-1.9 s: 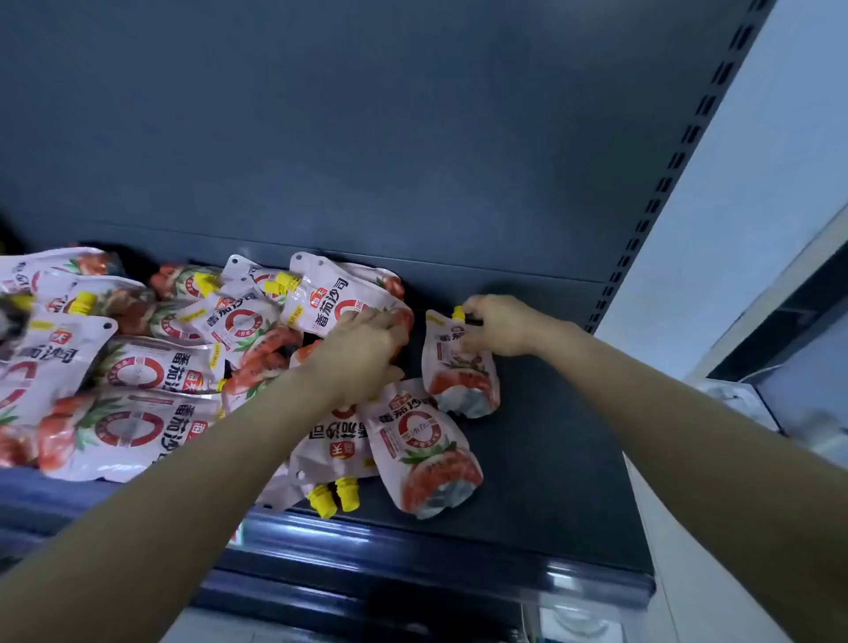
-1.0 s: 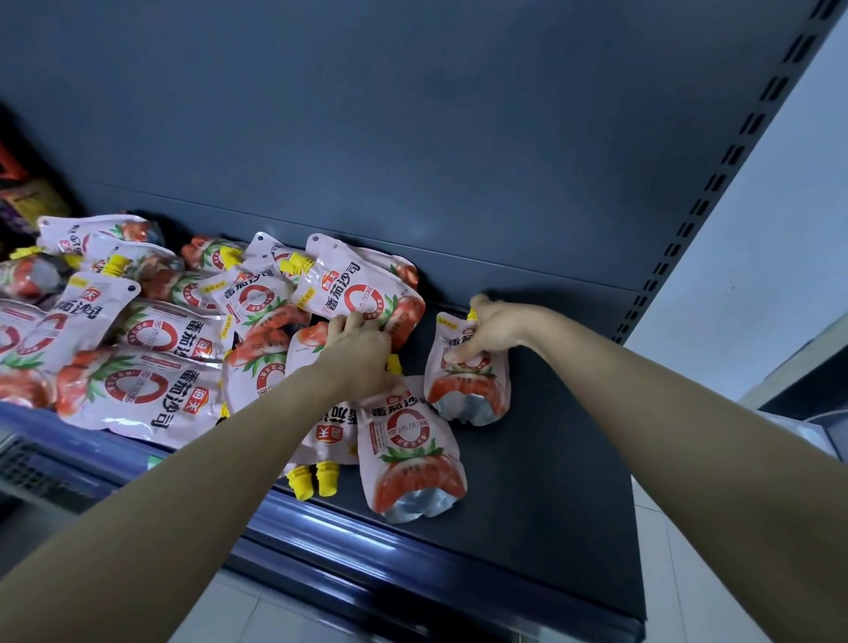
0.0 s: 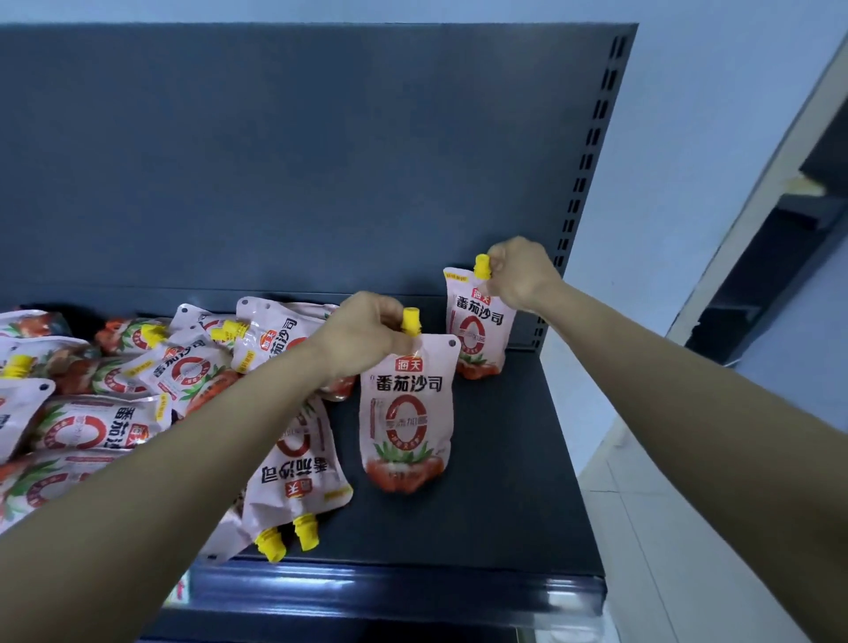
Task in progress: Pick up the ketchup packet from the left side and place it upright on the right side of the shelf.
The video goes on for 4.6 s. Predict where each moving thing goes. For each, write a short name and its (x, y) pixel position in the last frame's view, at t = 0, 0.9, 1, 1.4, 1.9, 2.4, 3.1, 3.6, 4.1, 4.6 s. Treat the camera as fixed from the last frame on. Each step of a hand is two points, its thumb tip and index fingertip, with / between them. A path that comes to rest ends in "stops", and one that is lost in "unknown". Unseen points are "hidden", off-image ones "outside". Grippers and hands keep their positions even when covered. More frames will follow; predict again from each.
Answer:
pink ketchup pouch with yellow cap: (478, 322) (464, 306) stops
pink ketchup pouch with yellow cap: (407, 411) (481, 369) (462, 369) stops
pink ketchup pouch with yellow cap: (298, 457) (298, 457) (298, 457) (298, 457) (298, 457) (220, 513) (216, 452) (257, 422) (278, 454) (436, 441)
pink ketchup pouch with yellow cap: (236, 528) (236, 528) (236, 528) (236, 528) (236, 528) (236, 528) (201, 517) (233, 503) (218, 496) (308, 473)
left hand: (420, 343)/(417, 341) (471, 305)/(468, 294) (428, 289)/(425, 275) (244, 373)/(244, 337) (207, 455)/(226, 412) (190, 496)/(208, 452) (201, 500)/(244, 450) (247, 485)/(305, 449) (262, 470)/(255, 462) (342, 429)/(341, 420)
right hand: (492, 290)/(494, 288) (508, 245)/(497, 234) (473, 238)/(465, 223) (306, 323)/(300, 302) (314, 434)/(254, 420) (312, 444)/(235, 471) (277, 412)/(273, 387) (324, 363)/(310, 343) (361, 376)/(370, 385) (497, 361)/(509, 374)

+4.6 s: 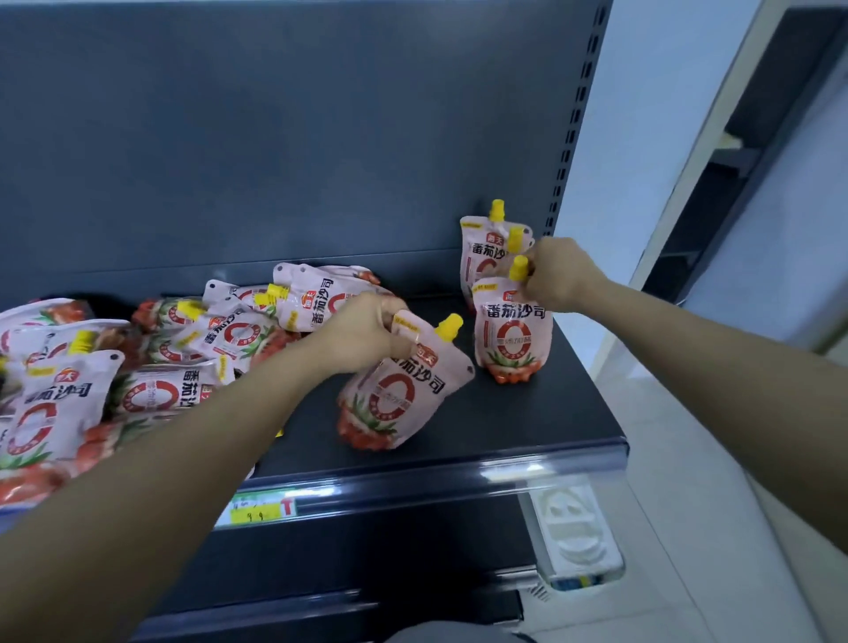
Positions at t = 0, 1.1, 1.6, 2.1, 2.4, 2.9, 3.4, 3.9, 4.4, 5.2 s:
pink ketchup pouch with yellow cap: (398, 382) (520, 370) (510, 378) stops
pink ketchup pouch with yellow cap: (322, 300) (322, 300) (322, 300) (322, 300) (344, 310) (405, 283) (388, 270) (398, 250) (395, 242) (333, 230)
pink ketchup pouch with yellow cap: (351, 276) (351, 276) (351, 276) (351, 276) (351, 276) (351, 276) (338, 303) (330, 288) (372, 303) (390, 299)
left hand: (412, 350)/(410, 343) (492, 317)/(477, 312) (265, 279)/(252, 221) (223, 320)/(201, 266) (234, 332)/(216, 297) (328, 289)/(324, 260) (309, 310)/(289, 291) (296, 257)/(301, 258) (386, 254)/(374, 249) (380, 271)/(369, 280)
right hand: (527, 283)/(541, 290) (503, 214)/(480, 207) (335, 236)/(321, 188) (296, 277)/(265, 252) (324, 307)/(278, 271) (410, 245)/(406, 244) (407, 240)/(397, 241) (426, 219)/(417, 218) (413, 231)/(414, 233) (419, 199)/(403, 199)

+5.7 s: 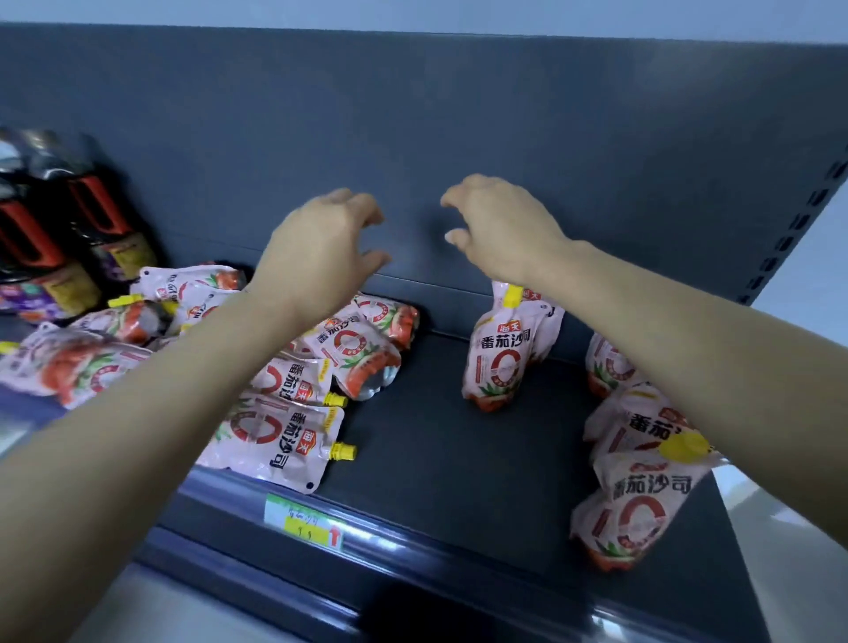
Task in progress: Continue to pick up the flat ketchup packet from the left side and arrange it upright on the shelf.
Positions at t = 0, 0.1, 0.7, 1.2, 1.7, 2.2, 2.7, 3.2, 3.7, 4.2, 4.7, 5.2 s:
pink ketchup pouch with yellow cap: (351, 345) (351, 345) (351, 345) (349, 355) (361, 358) (393, 375) (478, 385) (510, 363) (474, 385) stops
pink ketchup pouch with yellow cap: (269, 435) (269, 435) (269, 435) (269, 435) (269, 435) (260, 435) (352, 420) (457, 428) (474, 432) stops
left hand: (388, 250)/(376, 215) (347, 242)/(330, 202) (221, 347)/(213, 308) (260, 395)/(265, 364) (305, 431)/(315, 401) (306, 429)/(308, 410) (377, 388)/(373, 378) (459, 386)/(444, 386) (473, 395)/(463, 394) (353, 342)/(358, 317) (206, 314)/(211, 267) (224, 309)/(227, 291)
right hand: (451, 229)/(451, 205) (412, 233)/(409, 204) (311, 340)/(309, 303) (316, 362)/(318, 302) (350, 324)/(346, 310) (396, 325)/(404, 312) (477, 327)/(481, 323) (517, 337)/(503, 324) (532, 303)/(508, 297) (409, 281)/(409, 257) (299, 268)/(287, 244) (339, 302)/(314, 288)

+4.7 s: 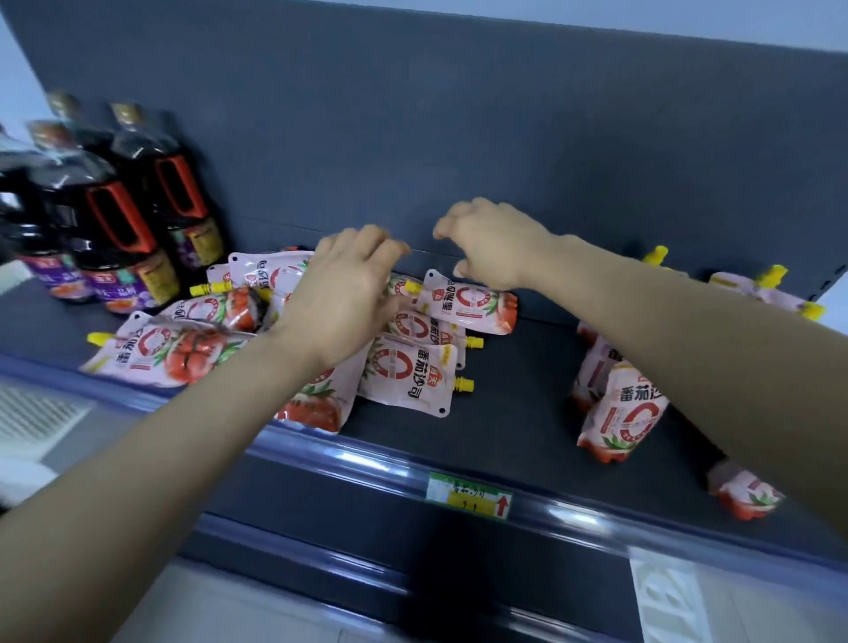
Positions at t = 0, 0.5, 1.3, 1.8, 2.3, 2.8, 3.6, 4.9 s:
pink ketchup pouch with yellow cap: (468, 302) (468, 302) (505, 302) (524, 281) (526, 283) (546, 271) (527, 253) (527, 253)
pink ketchup pouch with yellow cap: (424, 331) (424, 331) (424, 331) (433, 325) (441, 295) (524, 282) (544, 284) (544, 284)
pink ketchup pouch with yellow cap: (401, 371) (401, 371) (401, 371) (401, 371) (401, 371) (401, 371) (401, 371) (449, 327)
pink ketchup pouch with yellow cap: (399, 286) (399, 286) (399, 286) (399, 286) (399, 286) (399, 286) (399, 286) (419, 299)
left hand: (395, 302)/(396, 255) (395, 296)/(377, 278) (430, 311)/(430, 290) (453, 336)/(470, 310) (471, 284)/(471, 285) (514, 267)/(507, 264) (481, 275)/(482, 257) (420, 291)/(423, 279)
right hand: (464, 256)/(442, 232) (453, 288)/(420, 274) (480, 273)/(473, 266) (549, 240)/(536, 240) (547, 242)/(540, 239) (573, 248)/(559, 245) (542, 225)/(522, 223) (477, 294)/(481, 299)

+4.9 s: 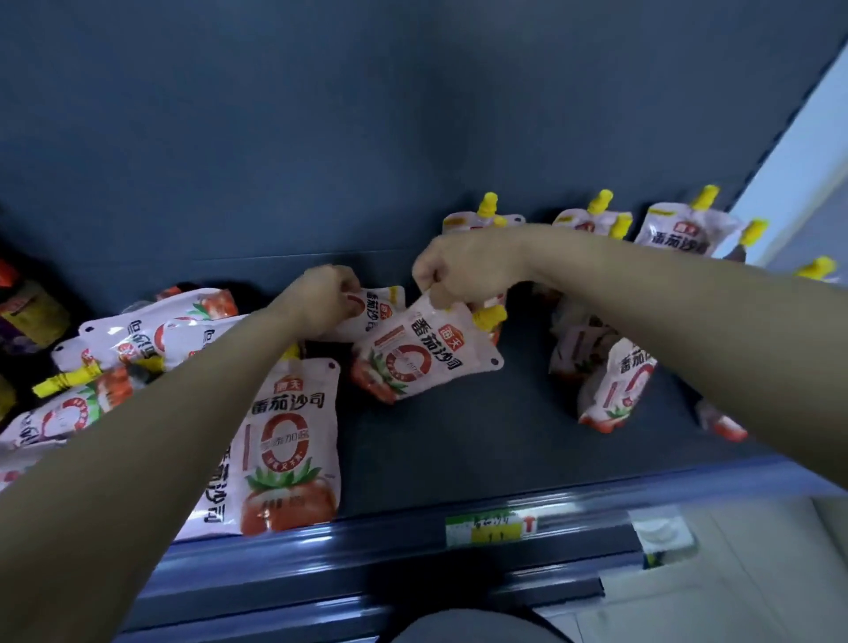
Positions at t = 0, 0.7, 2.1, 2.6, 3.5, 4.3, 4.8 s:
pink ketchup pouch with yellow cap: (421, 351) (454, 337) (518, 331) (533, 310) (510, 296) stops
pink ketchup pouch with yellow cap: (360, 312) (355, 316) (424, 370) (512, 382) (504, 403) stops
pink ketchup pouch with yellow cap: (289, 444) (289, 444) (289, 444) (289, 444) (289, 444) (335, 442) (336, 430)
pink ketchup pouch with yellow cap: (199, 338) (199, 338) (199, 338) (199, 338) hidden (227, 353) (233, 350)
left hand: (359, 303)/(357, 287) (394, 335)/(385, 292) (408, 328)/(411, 327) (501, 344)/(508, 346) (356, 332)/(354, 322) (183, 378)/(150, 340) (190, 381)/(143, 338)
right hand: (437, 298)/(447, 304) (464, 309)/(456, 292) (527, 277)/(537, 269) (551, 257)/(525, 247) (420, 262)/(398, 249) (327, 409)/(338, 361) (343, 387)/(351, 366)

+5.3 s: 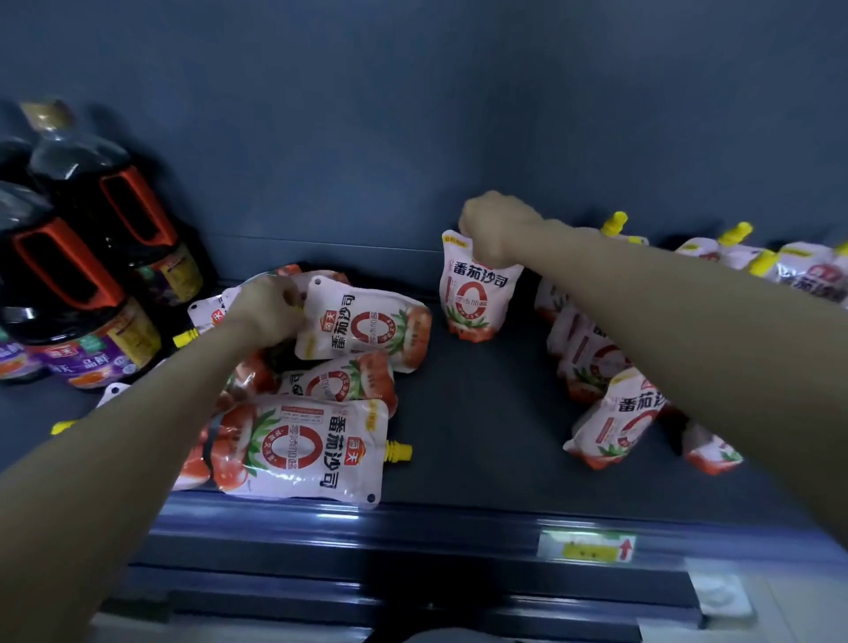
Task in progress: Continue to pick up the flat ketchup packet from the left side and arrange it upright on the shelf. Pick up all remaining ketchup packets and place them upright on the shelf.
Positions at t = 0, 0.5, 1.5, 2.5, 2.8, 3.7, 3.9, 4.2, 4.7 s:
pink ketchup pouch with yellow cap: (477, 288) (495, 273) (492, 241) stops
pink ketchup pouch with yellow cap: (364, 326) (446, 309) (474, 297) stops
pink ketchup pouch with yellow cap: (342, 383) (342, 383) (342, 383) (342, 383) (357, 381) (372, 352) (393, 358) (424, 358) (500, 351)
pink ketchup pouch with yellow cap: (298, 448) (298, 448) (298, 448) (298, 448) (320, 450) (294, 432) (304, 424) (336, 395) (397, 378)
left hand: (307, 321)/(299, 312) (432, 264)/(432, 256) (430, 254)/(416, 223) (303, 431)/(293, 380) (313, 447)/(308, 393) (293, 417)/(264, 415) (308, 408)/(285, 411) (332, 379)/(312, 378) (383, 366)/(373, 349)
right hand: (491, 242)/(493, 245) (503, 226)/(484, 217) (498, 225)/(474, 221) (316, 366)/(322, 351) (323, 394)/(302, 368) (368, 329)/(377, 324) (401, 331)/(387, 322) (445, 317)/(463, 324) (511, 317)/(524, 309)

